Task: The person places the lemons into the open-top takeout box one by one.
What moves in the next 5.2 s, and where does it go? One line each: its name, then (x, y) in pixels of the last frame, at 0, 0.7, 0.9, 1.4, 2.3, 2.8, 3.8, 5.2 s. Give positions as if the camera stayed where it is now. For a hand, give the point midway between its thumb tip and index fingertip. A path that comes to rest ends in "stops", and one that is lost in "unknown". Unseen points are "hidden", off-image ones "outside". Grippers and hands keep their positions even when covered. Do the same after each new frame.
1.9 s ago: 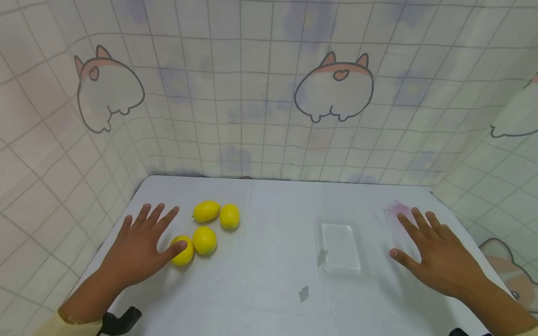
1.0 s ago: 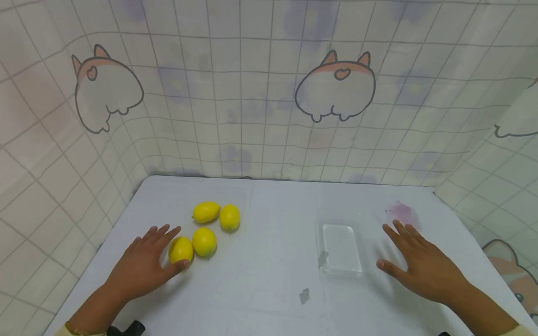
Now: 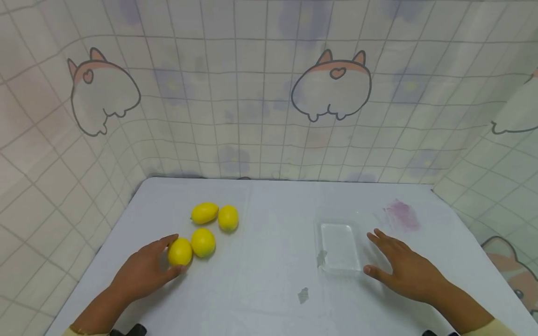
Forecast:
yellow lemon: (180, 253) (178, 246) (179, 242) (198, 234) (238, 233) (249, 235) (282, 239) (322, 245)
left hand: (185, 250) (181, 243) (182, 239) (199, 232) (238, 232) (249, 233) (281, 236) (321, 242)

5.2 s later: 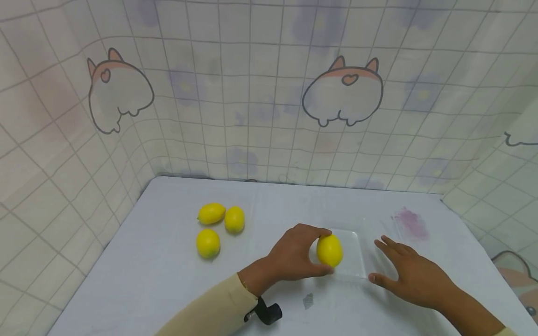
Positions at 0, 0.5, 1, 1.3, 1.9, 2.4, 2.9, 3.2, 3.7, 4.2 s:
yellow lemon: (330, 250) (340, 250) (349, 254) (353, 255) (359, 263) stops
left hand: (328, 248) (339, 247) (348, 250) (353, 251) (353, 255) (351, 254) (346, 250) (329, 243) (306, 239) (282, 235)

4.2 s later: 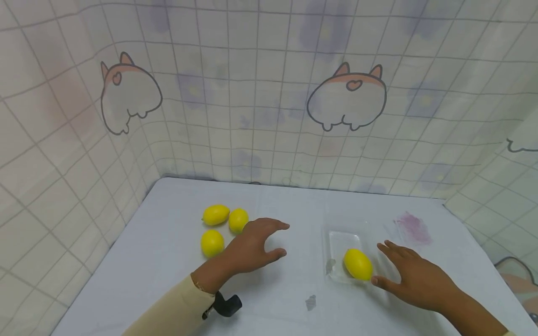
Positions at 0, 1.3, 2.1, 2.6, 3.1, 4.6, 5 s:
yellow lemon: (212, 245) (212, 245) (212, 243) (214, 245) (217, 247) (271, 245) (285, 247)
left hand: (286, 236) (229, 232) (216, 236) (216, 238) (221, 241) (272, 241) (286, 243)

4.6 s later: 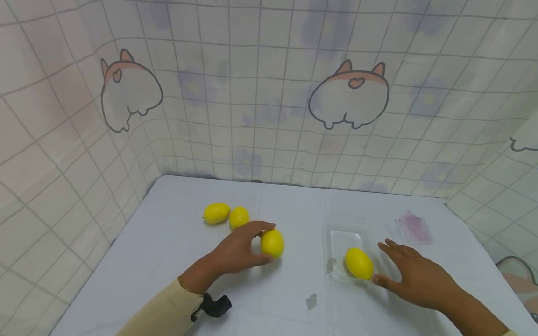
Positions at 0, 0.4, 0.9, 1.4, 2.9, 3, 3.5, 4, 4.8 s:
yellow lemon: (272, 244) (286, 246) (302, 247) (315, 248) (344, 256) stops
left hand: (273, 240) (286, 242) (302, 243) (315, 244) (342, 250) (343, 249) (340, 252) stops

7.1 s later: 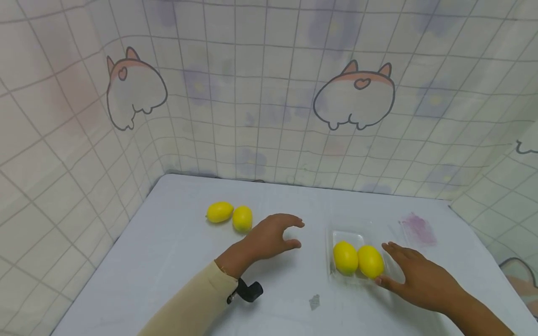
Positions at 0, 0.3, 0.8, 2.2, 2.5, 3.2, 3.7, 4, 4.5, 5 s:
yellow lemon: (242, 219) (242, 219) (242, 219) (244, 220) (246, 223) (256, 229) (267, 231) (273, 231) (286, 228) (304, 227)
left hand: (300, 233) (285, 228) (264, 221) (244, 218) (247, 221) (258, 225) (268, 228) (274, 227) (288, 224) (305, 223)

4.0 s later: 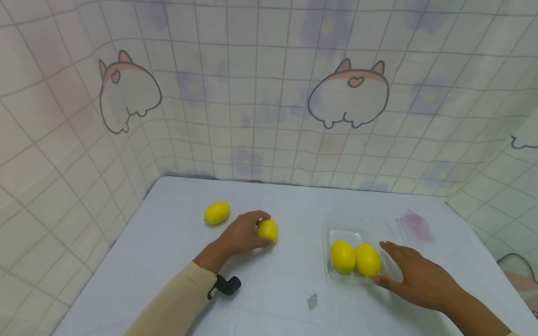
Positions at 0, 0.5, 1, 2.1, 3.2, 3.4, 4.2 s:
yellow lemon: (268, 231) (282, 228) (300, 226) (324, 224) (338, 228) (339, 229) (342, 233)
left hand: (271, 227) (285, 224) (302, 223) (325, 220) (339, 224) (341, 224) (340, 230)

